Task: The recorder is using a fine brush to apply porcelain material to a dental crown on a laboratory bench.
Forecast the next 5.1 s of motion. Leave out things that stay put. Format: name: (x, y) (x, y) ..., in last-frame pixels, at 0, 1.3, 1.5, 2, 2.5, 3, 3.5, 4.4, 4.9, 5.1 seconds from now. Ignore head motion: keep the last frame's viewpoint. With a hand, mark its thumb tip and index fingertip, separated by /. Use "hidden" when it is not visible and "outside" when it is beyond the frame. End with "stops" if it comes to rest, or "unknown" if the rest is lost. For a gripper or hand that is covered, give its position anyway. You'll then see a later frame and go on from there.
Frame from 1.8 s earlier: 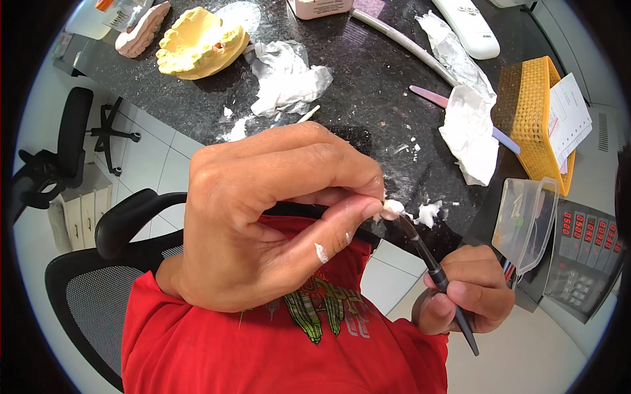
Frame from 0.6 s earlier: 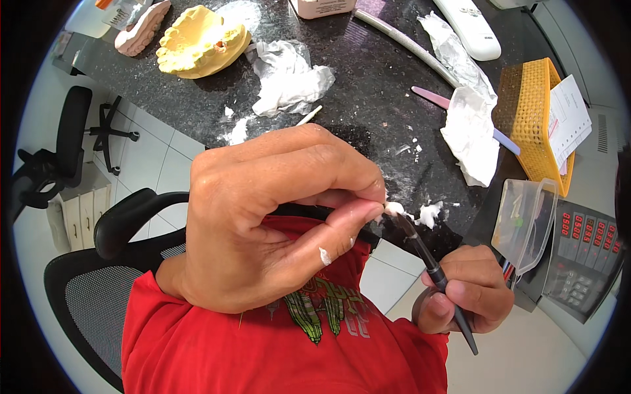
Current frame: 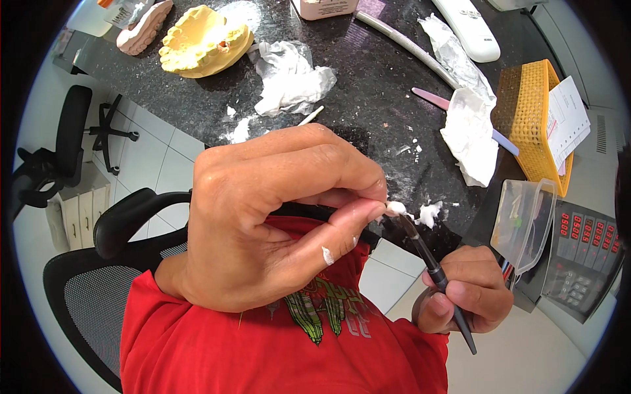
black fine brush: (438, 278) (436, 278) (437, 280) (434, 277) (436, 276) (437, 277) (435, 275) (442, 276) (443, 275) (450, 276)
right hand: (417, 285)/(449, 283) (417, 288)/(448, 284) (417, 288)/(450, 286) (413, 289)/(445, 286) (415, 288)/(448, 285) (418, 288)/(448, 284) (414, 286)/(448, 281) (423, 287)/(455, 281) (424, 287)/(455, 278) (437, 288)/(468, 279)

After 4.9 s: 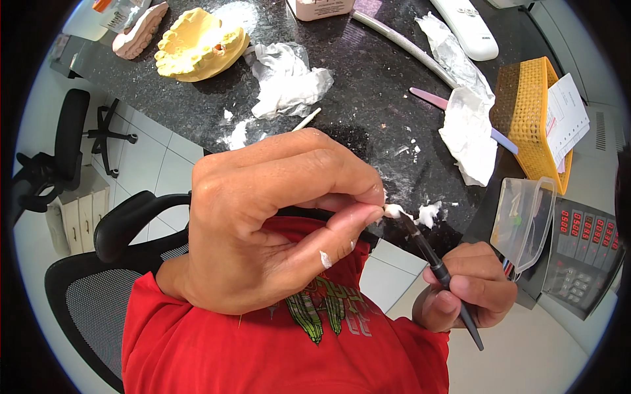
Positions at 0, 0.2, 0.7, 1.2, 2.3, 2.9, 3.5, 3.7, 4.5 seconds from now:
black fine brush: (443, 275) (450, 275) (439, 276) (440, 277) (473, 268) (473, 270) (474, 278) (448, 277) (441, 275)
white dental crown on a pin: (392, 211) (395, 211) (394, 210) (392, 210) (377, 213) (377, 214) (389, 213) stops
left hand: (358, 208)/(366, 196) (362, 209)/(370, 195) (361, 207)/(369, 193) (362, 207)/(368, 192) (355, 208)/(347, 193) (355, 206)/(339, 190) (361, 206)/(358, 191) (356, 203)/(362, 190) (356, 205)/(366, 197)
right hand: (424, 286)/(455, 278) (436, 287)/(467, 279) (425, 286)/(452, 280) (420, 288)/(453, 282) (466, 272)/(484, 260) (465, 271)/(481, 262) (459, 287)/(481, 274) (428, 293)/(460, 281) (426, 291)/(455, 276)

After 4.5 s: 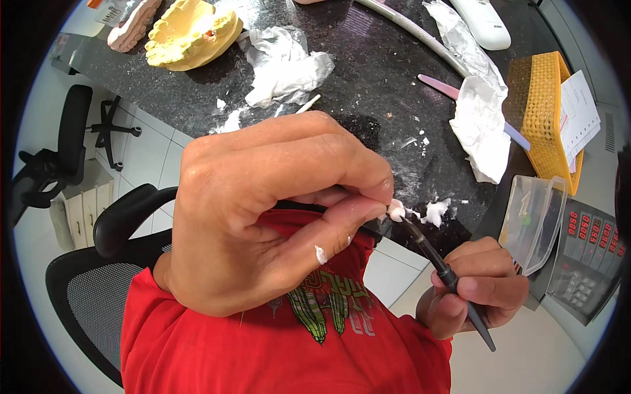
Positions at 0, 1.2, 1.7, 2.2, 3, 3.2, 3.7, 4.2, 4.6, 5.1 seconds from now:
black fine brush: (449, 278) (477, 281) (481, 265) (478, 267) (465, 282) (454, 277) (456, 276) (452, 276) (458, 277) (453, 275)
left hand: (359, 201)/(370, 193) (365, 204)/(371, 194) (370, 202)/(359, 185) (376, 203)/(352, 176) (381, 199)/(371, 183) (368, 198)/(366, 183) (357, 199)/(361, 188) (372, 208)/(361, 191) (373, 207)/(366, 193) (375, 206)/(368, 190)
right hand: (431, 293)/(463, 280) (454, 302)/(499, 276) (471, 269)/(493, 261) (469, 270)/(491, 262) (449, 296)/(479, 283) (432, 293)/(469, 281) (433, 291)/(468, 279) (431, 291)/(465, 277) (445, 295)/(474, 277) (457, 310)/(481, 277)

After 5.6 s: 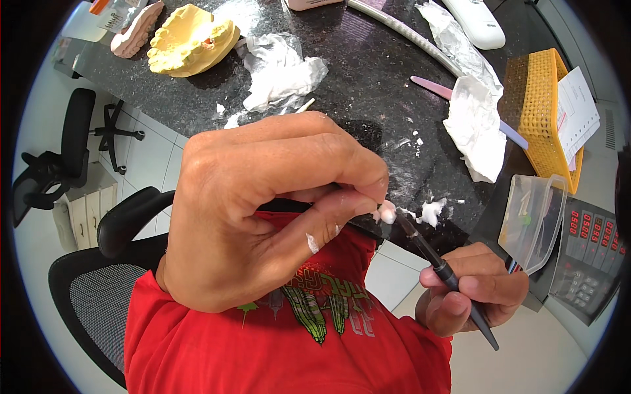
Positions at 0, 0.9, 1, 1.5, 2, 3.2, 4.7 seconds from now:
black fine brush: (447, 275) (446, 276) (447, 277) (446, 275) (445, 275) (510, 228) (541, 237)
white dental crown on a pin: (386, 214) (388, 214) (389, 214) (390, 212) (391, 212) (414, 182) (417, 190)
crumpled white tissue: (474, 128) (474, 128) (474, 128) (474, 128) (474, 128) (461, 126) (461, 134)
left hand: (363, 209)/(356, 193) (360, 207)/(362, 191) (360, 206)/(362, 191) (360, 204)/(362, 189) (360, 203)/(363, 192) (362, 168)/(370, 159) (369, 181)/(386, 165)
right hand: (446, 308)/(470, 278) (445, 306)/(470, 278) (447, 305)/(469, 279) (447, 307)/(471, 278) (427, 292)/(461, 280) (480, 167)/(516, 140) (526, 155)/(557, 126)

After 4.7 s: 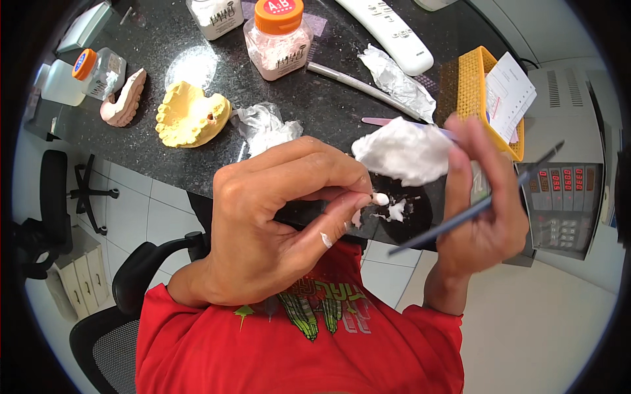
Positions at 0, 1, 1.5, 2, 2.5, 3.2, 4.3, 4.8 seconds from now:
black fine brush: (480, 205) outside (474, 198) (452, 181) (486, 183) (453, 238) (448, 242) (448, 243)
white dental crown on a pin: (380, 199) (307, 214) (290, 205) (287, 186) (291, 188) (354, 201) (350, 244) (339, 221)
left hand: (346, 201)/(356, 188) (284, 210)/(283, 202) (273, 206)/(271, 196) (270, 186)/(267, 179) (273, 187)/(272, 182) (346, 187)/(329, 189) (326, 251)/(321, 237) (321, 229)/(315, 220)
right hand: (455, 153)/(476, 125) outside (447, 180)/(461, 158) (415, 164)/(421, 149) (477, 168)/(481, 149) (449, 237)/(459, 227) (444, 241)/(455, 234) (444, 245)/(455, 236)

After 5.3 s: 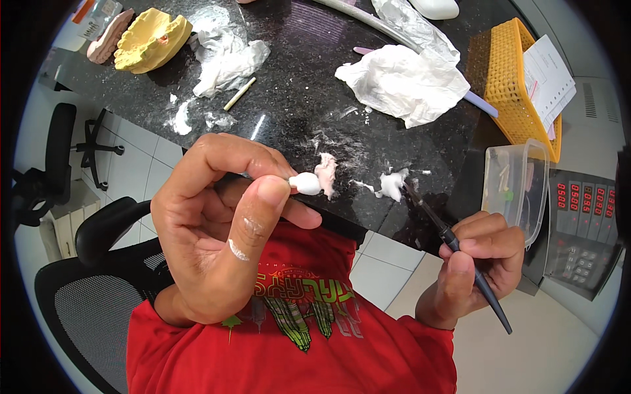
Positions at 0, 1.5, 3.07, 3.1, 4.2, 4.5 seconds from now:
black fine brush: (457, 248) hidden (499, 196) (501, 190) (479, 227) (463, 192)
white dental crown on a pin: (306, 183) (325, 182) (232, 170) (230, 170) (260, 181) (299, 188)
crumpled white tissue: (403, 84) (403, 84) (403, 84) (403, 84) (403, 84) (400, 123)
left hand: (272, 180)/(273, 176) (283, 176)/(286, 171) (202, 173)/(222, 167) (199, 173)/(219, 167) (224, 185)/(237, 176) (265, 182)/(273, 176)

